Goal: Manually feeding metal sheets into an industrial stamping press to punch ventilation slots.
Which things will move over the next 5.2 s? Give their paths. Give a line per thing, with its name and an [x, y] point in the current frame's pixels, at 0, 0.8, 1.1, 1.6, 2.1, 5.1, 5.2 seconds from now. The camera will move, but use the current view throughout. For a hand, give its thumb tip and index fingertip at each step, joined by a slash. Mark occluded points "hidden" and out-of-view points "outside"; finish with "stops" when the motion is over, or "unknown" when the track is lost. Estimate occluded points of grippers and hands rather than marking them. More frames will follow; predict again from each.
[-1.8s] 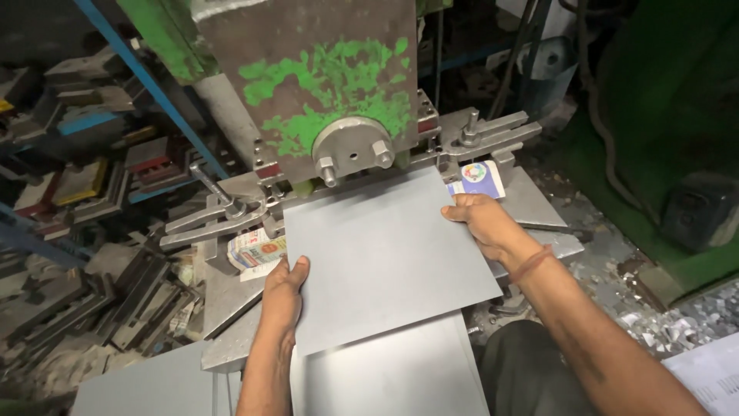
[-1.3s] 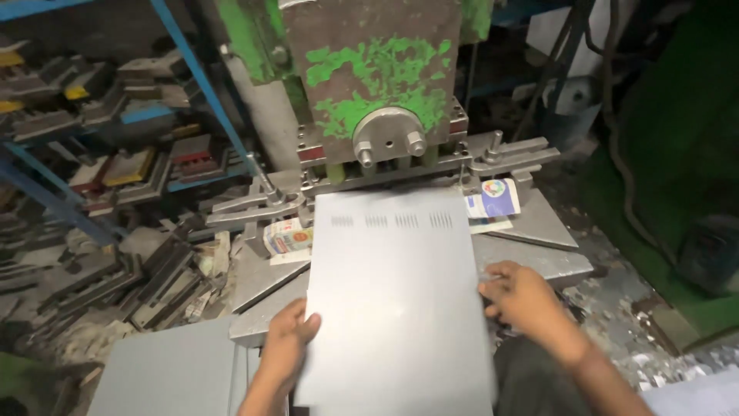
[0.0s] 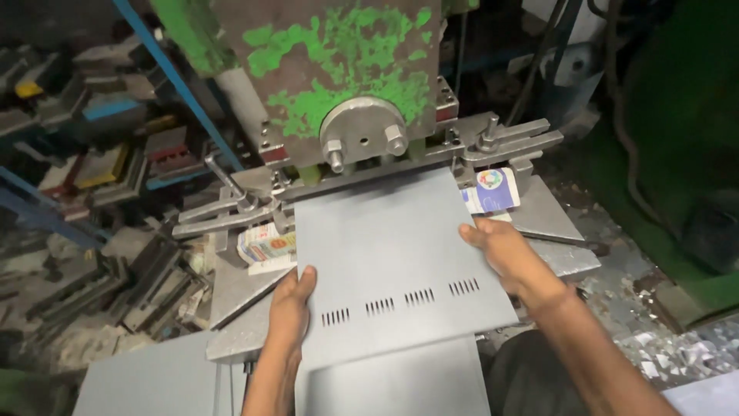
grey metal sheet: [395, 257] [378, 248] [361, 270] outside outside [385, 408] [385, 408]
stack of slotted metal sheets: [395, 387] [395, 387] [395, 387] [391, 404] [375, 413] outside outside
grey metal sheet: [150, 387] [150, 387] [150, 387] [150, 387] [150, 387] [302, 364] [365, 332]
left hand: [308, 274]/[316, 263] [298, 255]/[305, 251] [169, 314]/[187, 297] [334, 413]/[308, 383] outside/[303, 404] outside outside/[281, 399]
right hand: [466, 231]/[458, 226] [450, 205]/[450, 205] [469, 221]/[470, 224] [465, 380]/[475, 374] [439, 369]/[444, 353] [468, 356]/[440, 362] [484, 339]/[463, 328]

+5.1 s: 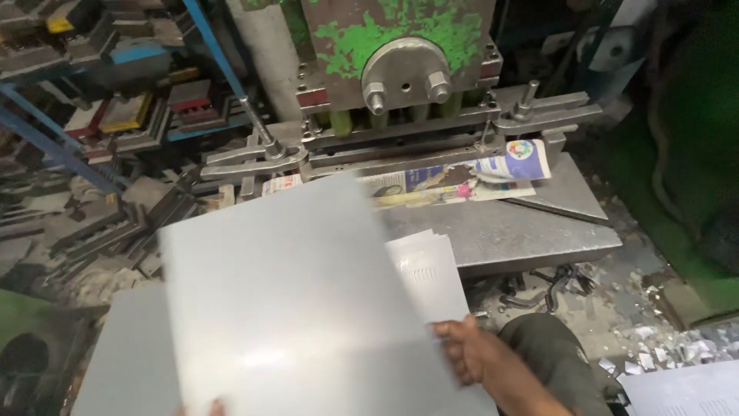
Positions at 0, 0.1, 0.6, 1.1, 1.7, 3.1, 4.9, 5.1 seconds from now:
grey metal sheet: [306, 318] [370, 293] [412, 201] [411, 202] [412, 210] [409, 208] [395, 322] [395, 322]
grey metal sheet: [133, 364] [133, 364] [133, 364] [133, 364] [133, 364] [133, 364] [279, 331] [396, 281]
left hand: [249, 389]/[243, 378] [285, 360]/[286, 345] [334, 209]/[333, 208] [330, 208]/[336, 206] [338, 227]/[338, 221] [327, 228]/[334, 220] [239, 380]/[221, 371] [308, 302]/[318, 288]
right hand: [474, 319]/[443, 325] [492, 305]/[470, 295] [490, 206]/[483, 203] [484, 204]/[477, 201] [490, 224]/[489, 229] [485, 193]/[474, 194] [458, 316]/[428, 321] [492, 275]/[472, 273]

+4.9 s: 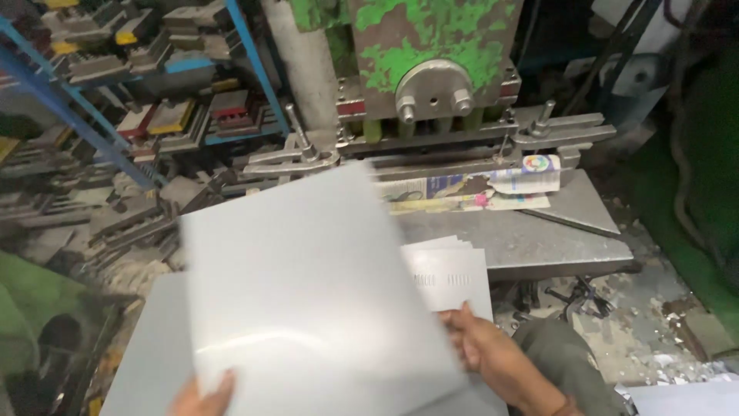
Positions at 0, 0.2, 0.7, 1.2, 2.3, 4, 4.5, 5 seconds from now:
grey metal sheet: [314, 300] [419, 255] [437, 199] [439, 192] [437, 268] [424, 276] [451, 253] [451, 253]
grey metal sheet: [156, 352] [156, 352] [156, 352] [156, 352] [156, 352] hidden hidden [361, 281]
left hand: [260, 365]/[243, 356] [331, 291]/[339, 280] [354, 207]/[359, 211] [354, 203]/[361, 204] [343, 278]/[313, 243] unknown
right hand: [470, 312]/[441, 317] [504, 275]/[485, 273] [496, 202]/[492, 203] [495, 193]/[494, 196] [512, 255]/[502, 250] [507, 317]/[504, 297] [482, 340]/[479, 318] [477, 298]/[458, 290]

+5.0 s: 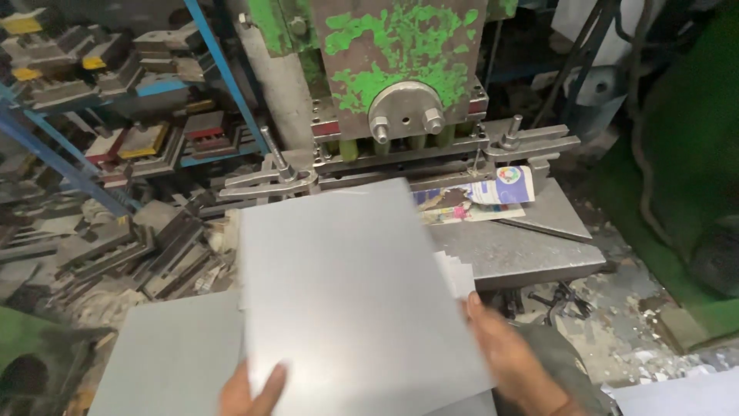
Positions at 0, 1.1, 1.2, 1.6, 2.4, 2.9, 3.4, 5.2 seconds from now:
grey metal sheet: [352, 306] [421, 222] [423, 222] [422, 222] [356, 360] [425, 253] [418, 217] [412, 337]
grey metal sheet: [171, 364] [171, 364] [171, 364] [171, 364] [171, 364] [171, 364] [171, 364] [263, 336]
left hand: [302, 355]/[296, 336] [343, 221]/[350, 228] [343, 220]/[349, 227] [344, 221]/[350, 226] [340, 280]/[350, 273] [349, 294]/[351, 286] [337, 238]/[348, 230] outside/[203, 406]
right hand: [470, 316]/[451, 308] [487, 218]/[484, 220] [488, 217]/[485, 219] [488, 213]/[486, 216] [410, 304]/[425, 296] [508, 256]/[494, 264] [487, 208]/[474, 210] [431, 342]/[412, 357]

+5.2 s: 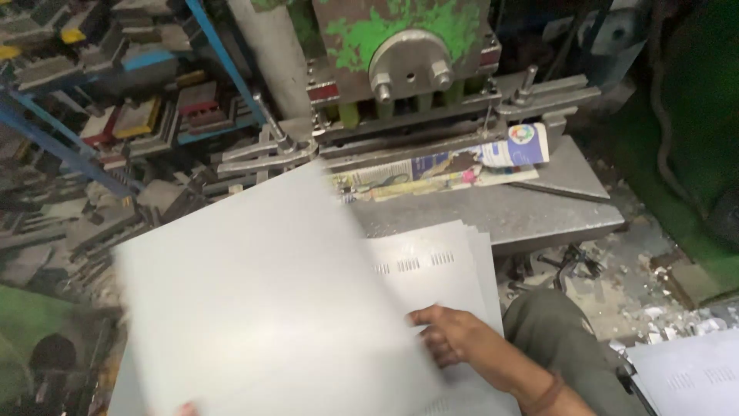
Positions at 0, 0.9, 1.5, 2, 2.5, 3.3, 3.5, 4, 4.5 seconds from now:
grey metal sheet: [271, 312] [413, 204] [476, 261] [367, 297] [424, 222] [415, 202] [415, 198] [415, 226] [384, 297]
left hand: [220, 393]/[220, 380] [340, 183]/[345, 189] [377, 320]/[364, 296] [320, 346]/[308, 312] [343, 230]/[344, 218] [337, 178]/[340, 179] [337, 175]/[340, 176] [334, 235]/[338, 223] [357, 227]/[367, 219]
right hand: [442, 312]/[423, 327] [493, 173]/[493, 176] [545, 291]/[531, 271] [419, 337]/[410, 314] [512, 235]/[496, 226] [494, 181]/[489, 179] [490, 177]/[487, 175] [499, 248]/[496, 253] [441, 269]/[432, 265]

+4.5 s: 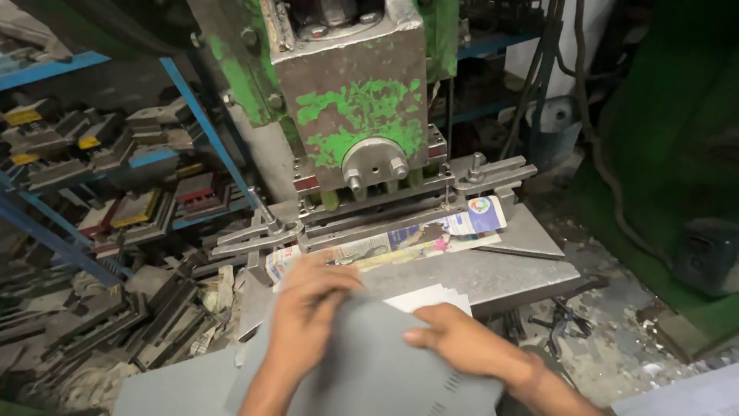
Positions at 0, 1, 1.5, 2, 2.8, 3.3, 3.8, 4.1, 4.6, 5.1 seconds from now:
grey metal sheet: [369, 370] [400, 264] [401, 262] [385, 395] stops
grey metal sheet: [179, 389] [179, 389] [179, 389] outside hidden hidden [321, 363] [398, 295] [397, 272] [396, 272]
left hand: [343, 304]/[352, 296] [325, 283]/[337, 282] [187, 376]/[178, 364] outside unknown
right hand: [419, 340]/[413, 337] [456, 238]/[445, 237] [461, 242]/[455, 244] [484, 385]/[485, 356] [486, 386]/[484, 369] [489, 383]/[487, 364] [446, 341]/[428, 355] [472, 297]/[460, 292] [459, 254]/[463, 245] [456, 252]/[463, 242]

